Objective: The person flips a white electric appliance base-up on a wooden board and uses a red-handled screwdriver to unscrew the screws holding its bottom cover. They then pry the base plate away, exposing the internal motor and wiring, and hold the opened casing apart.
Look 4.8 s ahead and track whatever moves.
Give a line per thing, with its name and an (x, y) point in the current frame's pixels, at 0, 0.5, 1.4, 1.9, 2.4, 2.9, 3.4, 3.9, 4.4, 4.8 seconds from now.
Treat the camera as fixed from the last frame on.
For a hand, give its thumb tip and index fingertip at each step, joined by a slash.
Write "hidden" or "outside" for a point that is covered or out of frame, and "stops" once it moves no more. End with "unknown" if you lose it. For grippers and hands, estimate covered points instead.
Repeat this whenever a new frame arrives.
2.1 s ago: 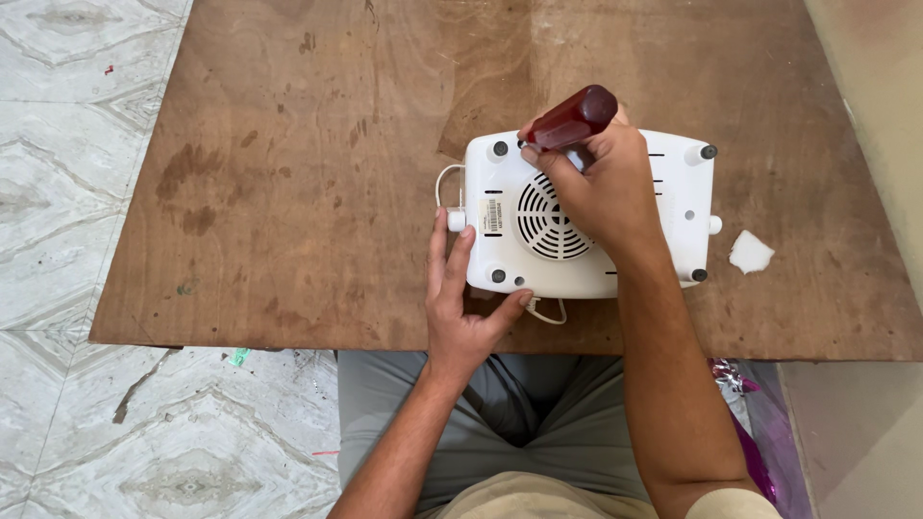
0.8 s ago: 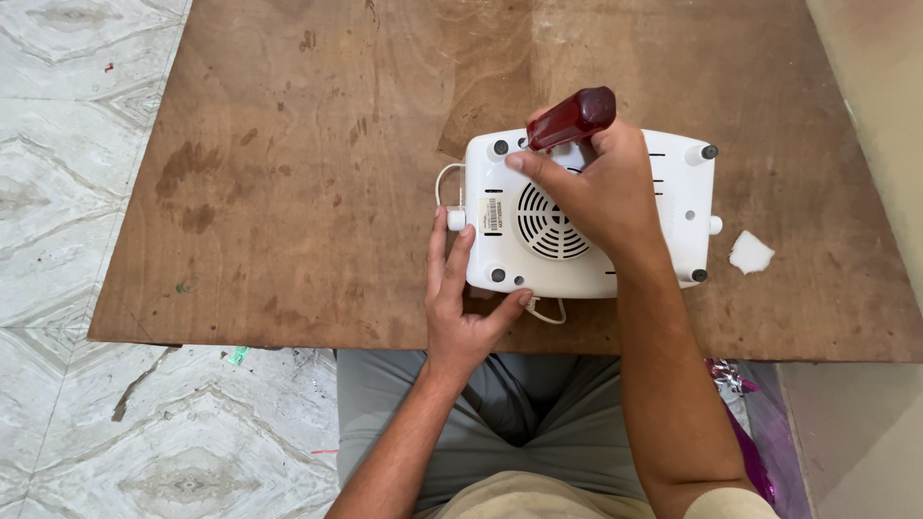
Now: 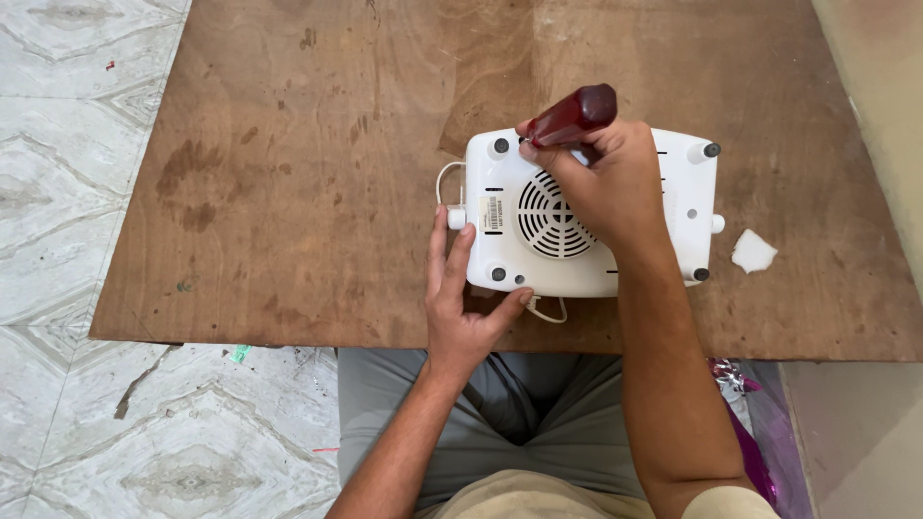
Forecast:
right hand: (522, 145)/(526, 130) (519, 149)/(523, 133) (520, 150)/(534, 136) (515, 153)/(534, 138) (512, 166)/(533, 142) (525, 163)/(530, 135) (525, 160)/(531, 137) (531, 146)/(531, 133) (523, 145)/(536, 134) (508, 161)/(528, 141)

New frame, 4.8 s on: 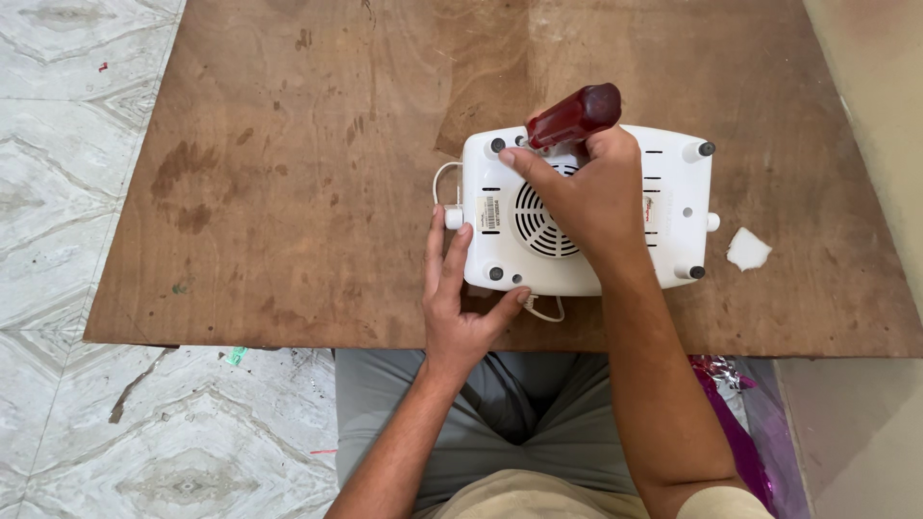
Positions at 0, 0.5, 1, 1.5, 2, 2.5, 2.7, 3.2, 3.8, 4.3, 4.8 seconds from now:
red-handled screwdriver: (571, 118) (573, 122) (567, 112) (560, 124) (574, 108) (619, 97) (755, 61) outside (880, 292) (883, 302) (904, 314)
white vented base cover: (586, 211) (586, 211) (586, 211) (586, 211) (586, 211) (586, 211) (586, 211) (586, 211) (862, 334) (916, 356) (902, 346)
left hand: (528, 289)/(467, 223) (528, 293)/(464, 227) (523, 298)/(460, 230) (513, 296)/(450, 229) (516, 295)/(454, 228) (531, 296)/(470, 229) (546, 298)/(486, 231) (638, 348)/(581, 280) (746, 420)/(722, 375) (782, 441)/(780, 421) (776, 432)/(768, 414)
right hand: (513, 158)/(531, 138) (517, 157)/(525, 127) (526, 145)/(511, 126) (493, 154)/(516, 132) (520, 142)/(514, 119) (561, 133)/(552, 113) (655, 109)/(658, 85) outside outside outside outside

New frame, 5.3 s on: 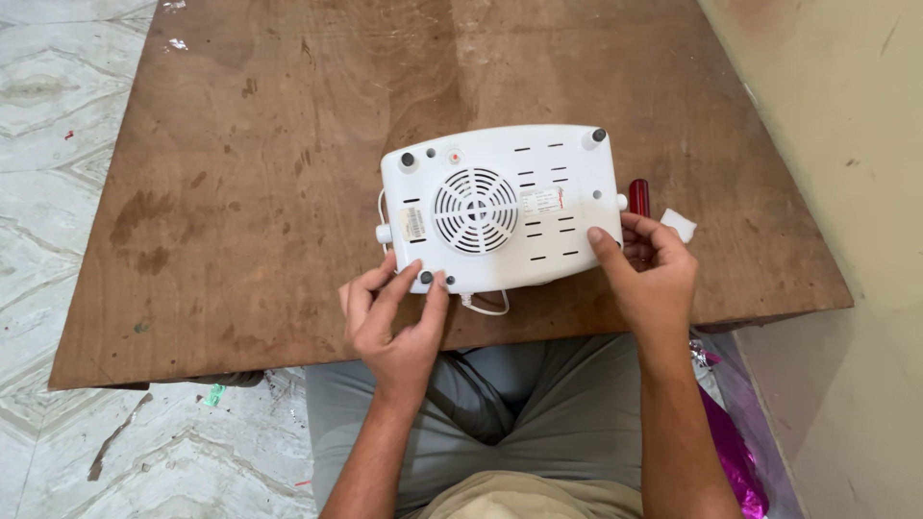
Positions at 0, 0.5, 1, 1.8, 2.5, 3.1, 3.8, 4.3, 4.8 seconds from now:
red-handled screwdriver: (639, 199) (639, 199) (639, 199) (639, 199) (604, 209) (670, 141) (286, 78) (251, 92) (239, 98)
white vented base cover: (502, 208) (484, 209) (466, 200) (464, 199) (469, 190) (444, 181) (320, 170) (304, 162) (306, 160)
left hand: (440, 279)/(418, 260) (416, 281)/(390, 263) (398, 276)/(341, 223) (374, 236)/(373, 214) (379, 226)/(383, 208) (357, 220)/(360, 199) (244, 210)/(258, 189) (235, 198)/(247, 178) (235, 197)/(247, 176)
right hand: (600, 230)/(616, 214) (586, 234)/(605, 214) (566, 223)/(584, 196) (560, 219)/(575, 194) (598, 235)/(614, 240) (636, 156)/(641, 153) (246, 108)/(250, 99) (225, 113)/(225, 104) (215, 114)/(224, 108)

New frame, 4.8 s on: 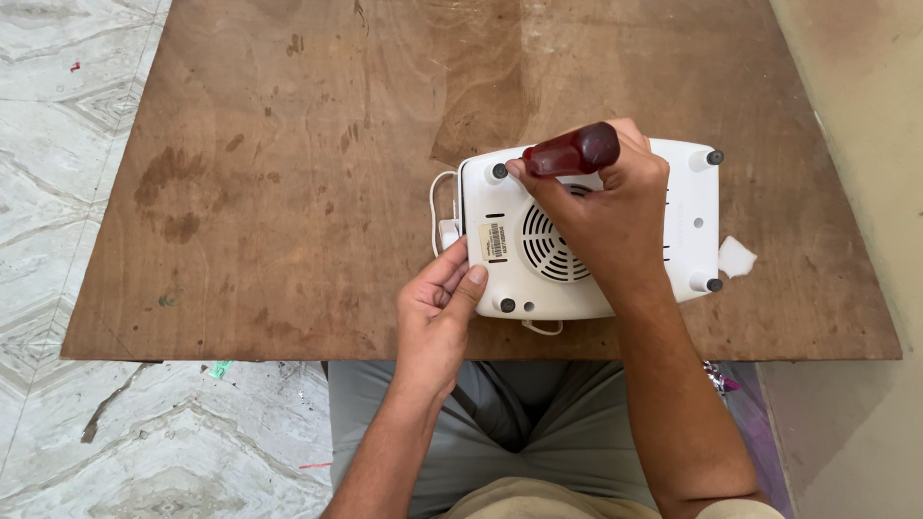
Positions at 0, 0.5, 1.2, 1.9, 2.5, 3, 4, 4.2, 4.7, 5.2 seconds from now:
red-handled screwdriver: (568, 151) (575, 145) (568, 137) (560, 150) (563, 155) (609, 144) (833, 101) outside (812, 293) (776, 314)
white vented base cover: (588, 229) (580, 225) (569, 224) (575, 233) (583, 239) (658, 276) (753, 285) (788, 286) outside outside
left hand: (483, 267)/(481, 231) (477, 265)/(474, 227) (466, 263)/(464, 226) (466, 268)/(466, 231) (472, 278)/(473, 246) (534, 314)/(528, 274) (617, 326)/(601, 282) (640, 337)/(622, 294) (795, 402)/(761, 345) (859, 457)/(817, 394)
right hand: (517, 166)/(538, 161) (525, 161)/(520, 134) (510, 166)/(510, 153) (507, 174)/(506, 160) (526, 186)/(517, 172) (609, 214)/(615, 193) outside outside outside outside

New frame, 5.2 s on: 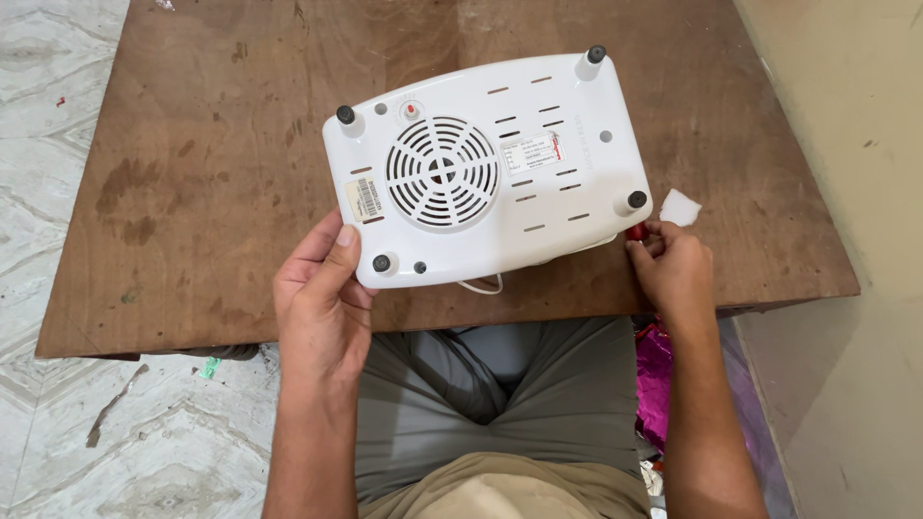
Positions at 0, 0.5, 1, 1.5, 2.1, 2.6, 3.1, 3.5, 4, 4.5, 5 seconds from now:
red-handled screwdriver: (636, 234) (607, 224) stops
white vented base cover: (487, 170) (434, 166) (324, 148) (292, 88) (355, 111) (380, 219) (379, 237) (388, 229) (397, 221) (380, 219) (387, 226)
white appliance body with motor: hidden hidden hidden hidden (340, 40) (408, 116) stops
left hand: (348, 231)/(360, 201) (296, 222)/(310, 191) (184, 207)/(206, 177) (162, 151)/(184, 127) (235, 168)/(247, 145) (277, 274)/(284, 243) (248, 283)/(301, 261) (261, 267)/(314, 247) (277, 258)/(332, 236) (262, 258)/(320, 231) (264, 263)/(316, 234)
right hand: (633, 245)/(648, 225) (572, 255)/(599, 228) (434, 232)/(428, 212) (415, 184)/(410, 174) (487, 166)/(489, 171) (509, 250)/(489, 233) (474, 267)/(465, 251) (478, 262)/(465, 247) (489, 247)/(483, 216) (478, 225)/(466, 210) (468, 245)/(468, 219)

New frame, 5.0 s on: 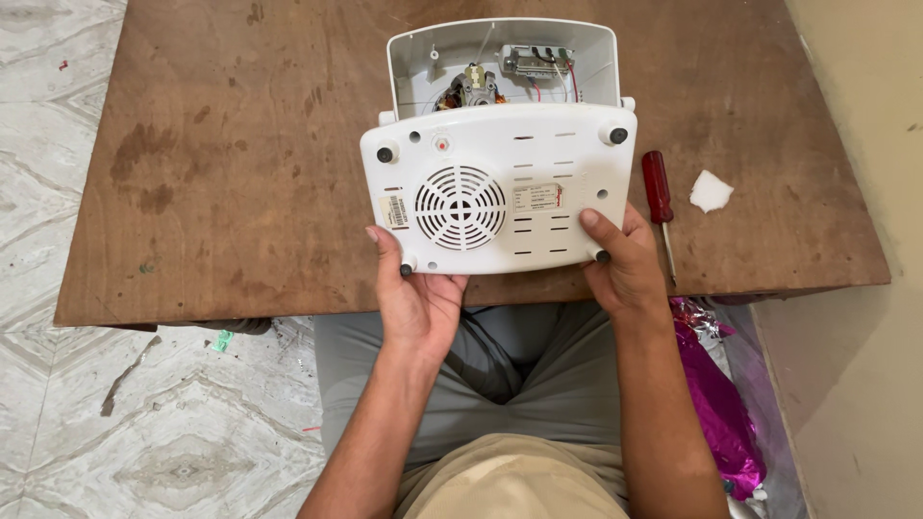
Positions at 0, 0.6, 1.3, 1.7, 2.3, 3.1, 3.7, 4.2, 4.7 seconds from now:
white vented base cover: (499, 189) (521, 198) (530, 187) (522, 184) (509, 166) (497, 163) (509, 161) (524, 159) (528, 153)
left hand: (368, 226)/(415, 197) (389, 243)/(436, 209) (405, 227)/(449, 195) (391, 227)/(437, 193) (378, 210)/(432, 184) (377, 200)/(415, 168) (390, 206)/(426, 173) (408, 202)/(446, 170) (410, 198)/(448, 165)
right hand: (589, 213)/(582, 185) (618, 227)/(607, 195) (672, 165)/(623, 152) (660, 171)/(618, 147) (643, 157)/(604, 134) (628, 141)/(601, 122) (650, 130)/(610, 112) (641, 158)/(609, 127) (637, 149)/(606, 119)

